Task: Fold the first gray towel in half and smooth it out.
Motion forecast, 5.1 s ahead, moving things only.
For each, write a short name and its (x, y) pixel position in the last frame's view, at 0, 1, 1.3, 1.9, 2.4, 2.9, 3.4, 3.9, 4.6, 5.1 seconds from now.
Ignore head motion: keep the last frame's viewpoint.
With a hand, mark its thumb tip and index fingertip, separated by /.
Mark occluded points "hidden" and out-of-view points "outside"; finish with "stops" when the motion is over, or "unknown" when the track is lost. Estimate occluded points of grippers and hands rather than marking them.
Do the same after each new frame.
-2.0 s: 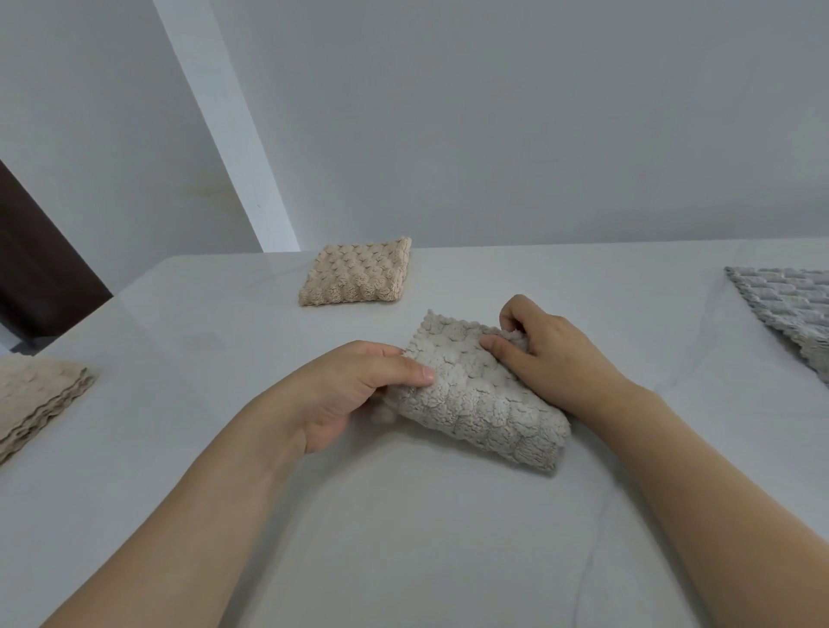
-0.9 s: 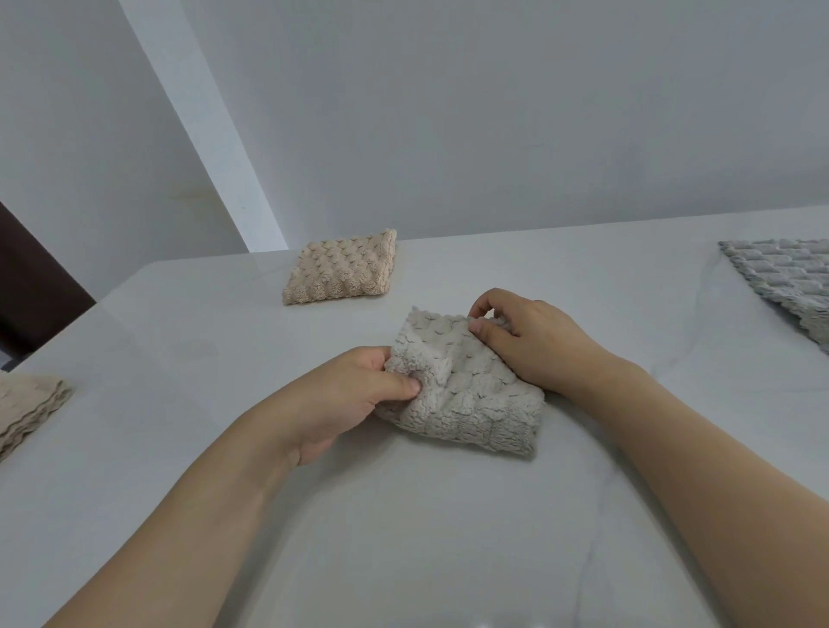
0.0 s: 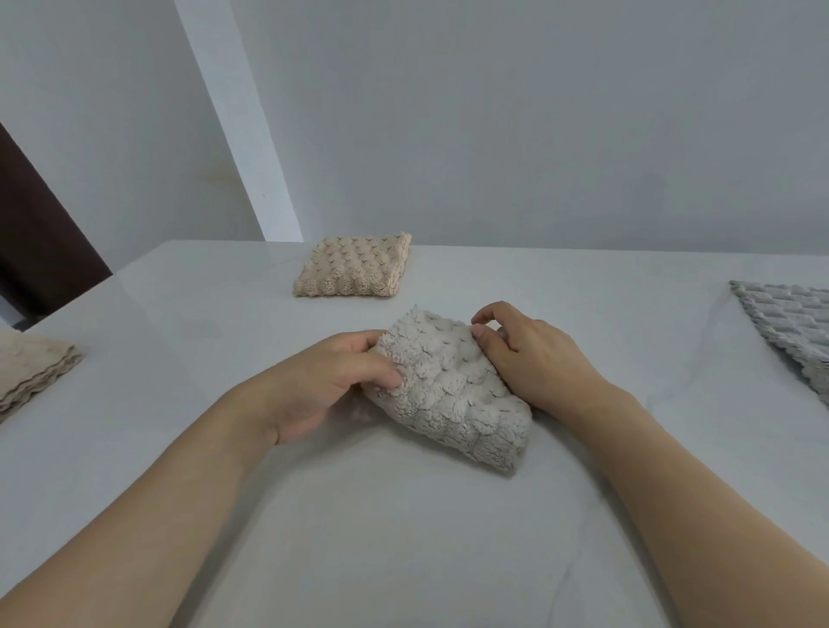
gray textured towel: (449, 388) (442, 370) (447, 367) (455, 378) (459, 377) (449, 379) (429, 377) (420, 379) (470, 352) (539, 297)
left hand: (404, 387)/(420, 363) (486, 429)/(462, 408) (465, 452)/(452, 419) (474, 407)/(465, 404) (495, 422)/(472, 395) (427, 312)/(438, 341) (390, 323)/(372, 280) (372, 351)/(349, 316) (484, 375)/(447, 322) (535, 302)/(510, 277)
right hand: (478, 323)/(474, 324) (494, 330)/(480, 307) (493, 332)/(486, 318) (484, 320)/(484, 317) (480, 322)/(479, 308) (474, 305)/(469, 285) (469, 314)/(460, 287) (496, 322)/(495, 313) (512, 323)/(521, 298) (585, 289)/(583, 282)

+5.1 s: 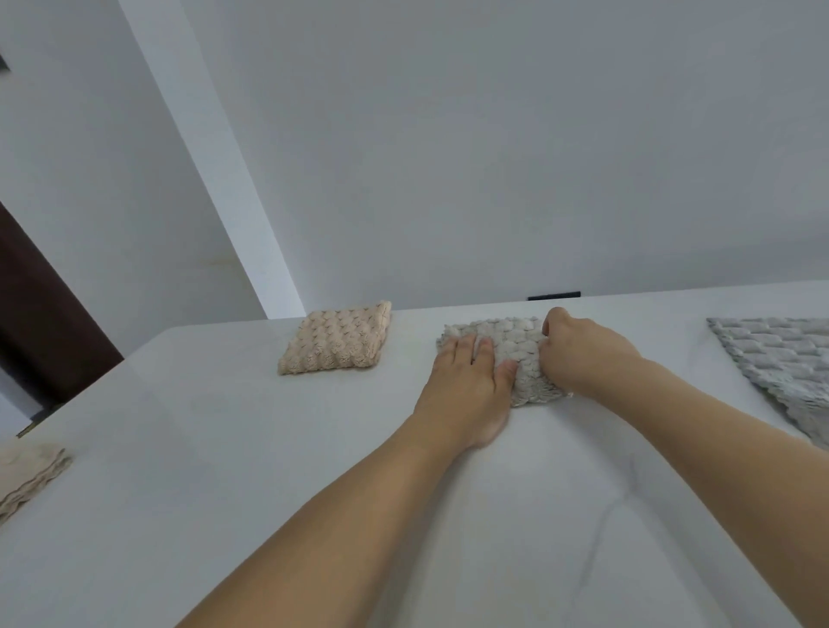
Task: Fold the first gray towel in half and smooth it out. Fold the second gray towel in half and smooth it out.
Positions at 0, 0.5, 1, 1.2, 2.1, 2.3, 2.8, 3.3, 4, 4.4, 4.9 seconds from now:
gray textured towel: (505, 360) (574, 320) (588, 317) (579, 329) stops
gray textured towel: (784, 363) (784, 363) (784, 363) outside (673, 379) (515, 383) (365, 204) (423, 576) outside outside outside
left hand: (507, 362)/(485, 337) (574, 323)/(552, 312) (623, 344)/(605, 319) (693, 342)/(683, 338) (517, 292)/(502, 285) (438, 260)/(472, 278) (206, 116)/(219, 115) outside (376, 514)/(394, 474) (388, 510)/(378, 449) (370, 614)/(352, 525)
right hand: (557, 343)/(555, 335) (621, 321)/(618, 322) (721, 302)/(716, 301) (801, 322)/(788, 308) (584, 273)/(599, 257) (471, 272)/(492, 260) (489, 106)/(494, 91) (619, 598)/(614, 592) (483, 509)/(469, 450) (519, 498)/(517, 437) outside/(535, 539)

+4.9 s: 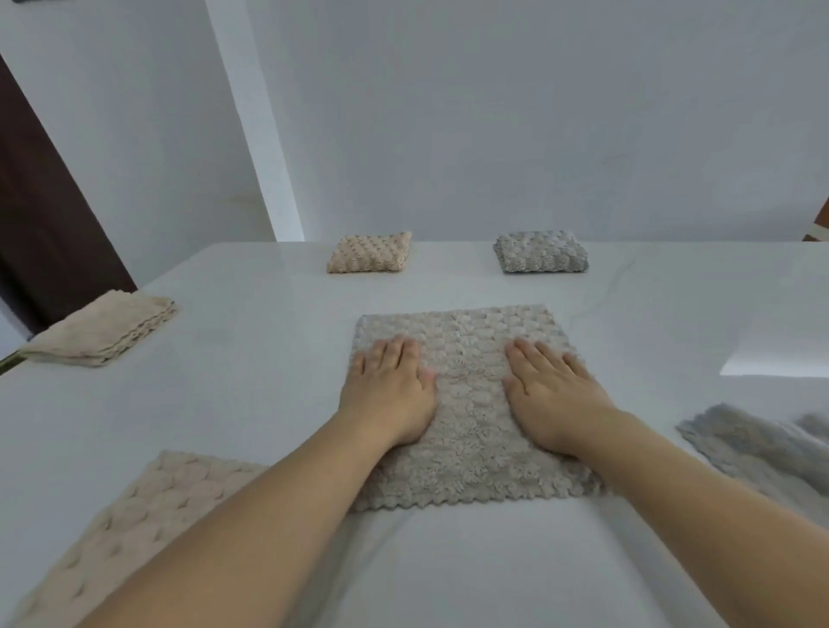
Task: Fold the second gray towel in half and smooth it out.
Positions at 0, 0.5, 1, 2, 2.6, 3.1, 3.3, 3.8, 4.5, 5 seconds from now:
gray textured towel: (469, 395) (474, 403) (470, 400) (468, 396) (474, 404) (469, 411) (473, 412) (472, 403) (479, 408) (464, 379)
left hand: (421, 365)/(403, 336) (436, 389)/(420, 350) (404, 378)/(386, 345) (453, 371)/(437, 337) (397, 413)/(371, 368) (448, 324)/(438, 299) (408, 333)/(398, 311) (374, 354)/(349, 318) (391, 462)/(406, 470) (371, 341)/(364, 365)
right hand: (511, 372)/(513, 340) (535, 382)/(544, 348) (523, 365)/(532, 335) (487, 372)/(487, 341) (564, 411)/(572, 369) (467, 328)/(472, 305) (502, 327)/(510, 303) (532, 350)/(546, 316) (556, 496)/(534, 459) (526, 318)/(552, 331)

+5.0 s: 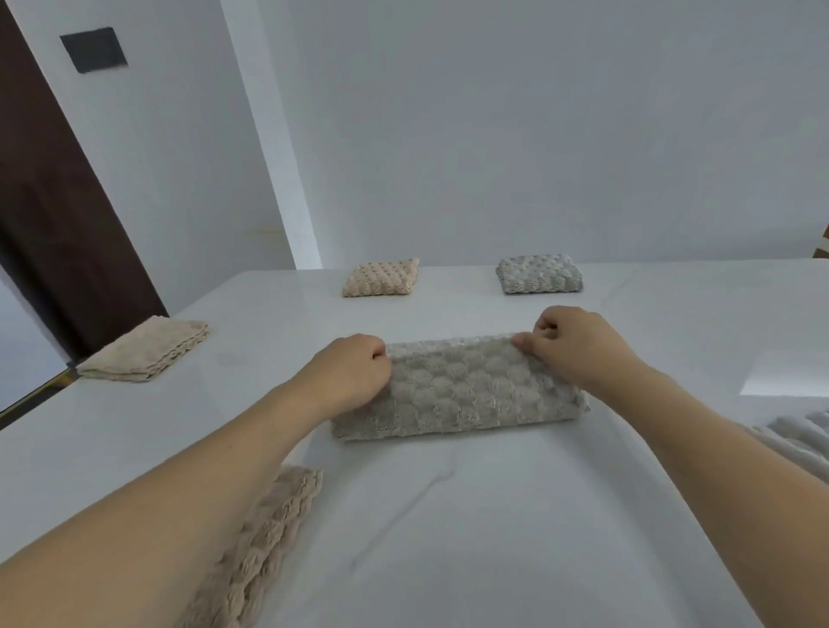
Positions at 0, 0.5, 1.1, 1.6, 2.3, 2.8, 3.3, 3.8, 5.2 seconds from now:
gray textured towel: (460, 387) (456, 381) (455, 377) (460, 378) (460, 371) (468, 366) (467, 366) (471, 366) (467, 383)
left hand: (379, 355)/(374, 377) (397, 339)/(393, 343) (396, 337)/(389, 336) (382, 329)/(385, 339) (379, 335)/(386, 336) (449, 351)/(440, 329) (434, 343)/(423, 324) (430, 338)/(419, 318) (419, 420)/(436, 417)
right hand: (516, 333)/(540, 345) (502, 331)/(513, 337) (498, 311)/(510, 321) (526, 322)/(511, 324) (529, 304)/(520, 300) (485, 349)/(485, 325) (497, 328)/(502, 305) (514, 332)/(525, 310) (479, 351)/(490, 328)

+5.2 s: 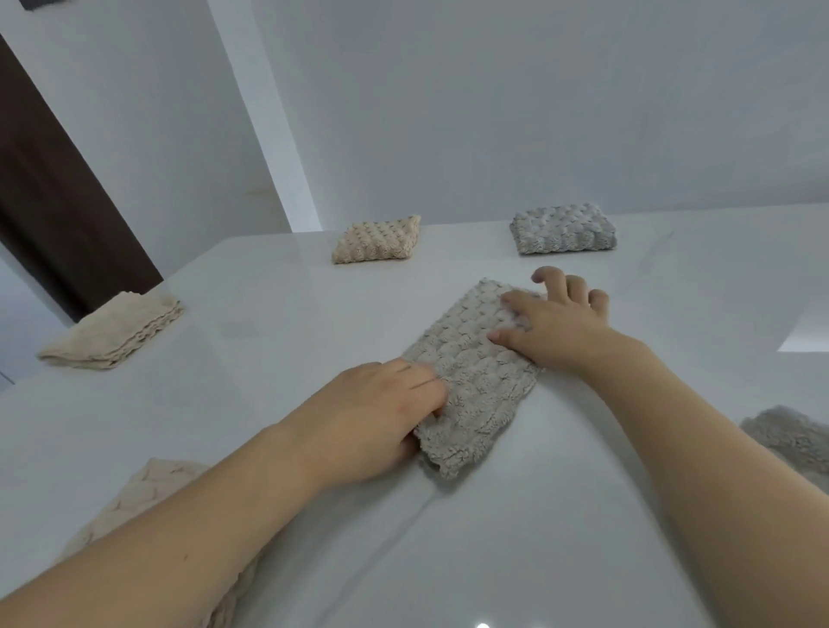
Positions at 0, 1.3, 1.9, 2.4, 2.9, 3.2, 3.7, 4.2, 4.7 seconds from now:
gray textured towel: (471, 369) (468, 343) (472, 366) (485, 340) (484, 339) (486, 339) (486, 339) (480, 341) (497, 329)
left hand: (408, 423)/(431, 415) (440, 298)/(437, 306) (463, 295)/(452, 303) (461, 300)/(445, 307) (451, 314)/(434, 311) (456, 309)/(445, 325) (458, 312)/(458, 323) (455, 325)/(442, 323) (526, 362)/(491, 347)
right hand: (487, 328)/(501, 298) (505, 294)/(513, 307) (499, 294)/(502, 314) (511, 286)/(533, 310) (512, 288)/(532, 313) (514, 288)/(535, 314) (513, 287)/(534, 315) (512, 287)/(533, 314) (509, 288)/(527, 312)

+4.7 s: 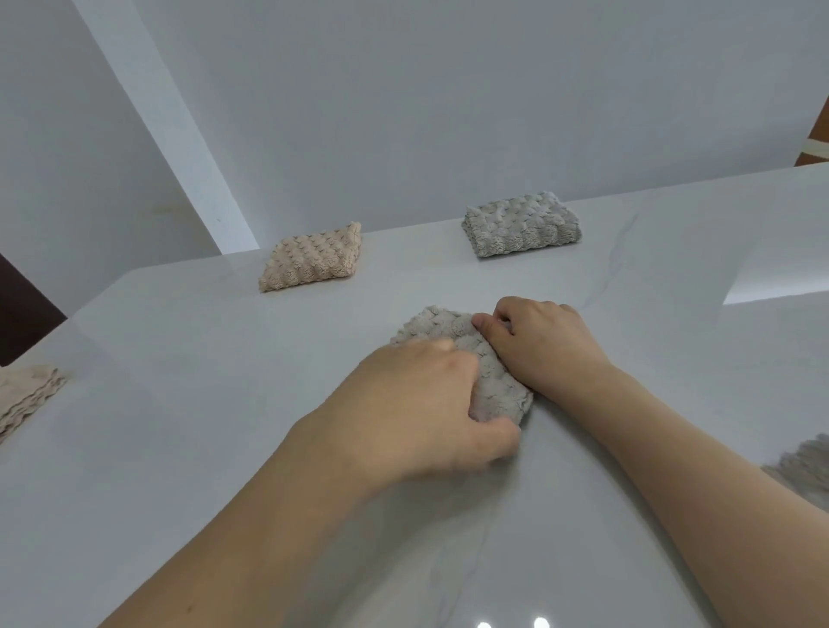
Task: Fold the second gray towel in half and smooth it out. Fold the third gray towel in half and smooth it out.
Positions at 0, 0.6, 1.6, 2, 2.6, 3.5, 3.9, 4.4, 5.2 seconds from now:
gray textured towel: (469, 365) (440, 363) (444, 370) (455, 376) (456, 379) (450, 358) (455, 356) (591, 592) outside
left hand: (514, 414)/(466, 399) (485, 409)/(461, 376) (484, 427)/(461, 387) (479, 401)/(455, 405) (496, 488)/(458, 413) (390, 303)/(379, 293) (394, 330)/(391, 327) (487, 521)/(455, 472) outside/(580, 607)
right hand: (475, 307)/(500, 334) (477, 308)/(505, 337) (478, 307)/(502, 332) (476, 306)/(501, 333) (476, 304)/(506, 336) (483, 300)/(479, 287) (482, 303)/(481, 295) (615, 495)/(620, 495) outside

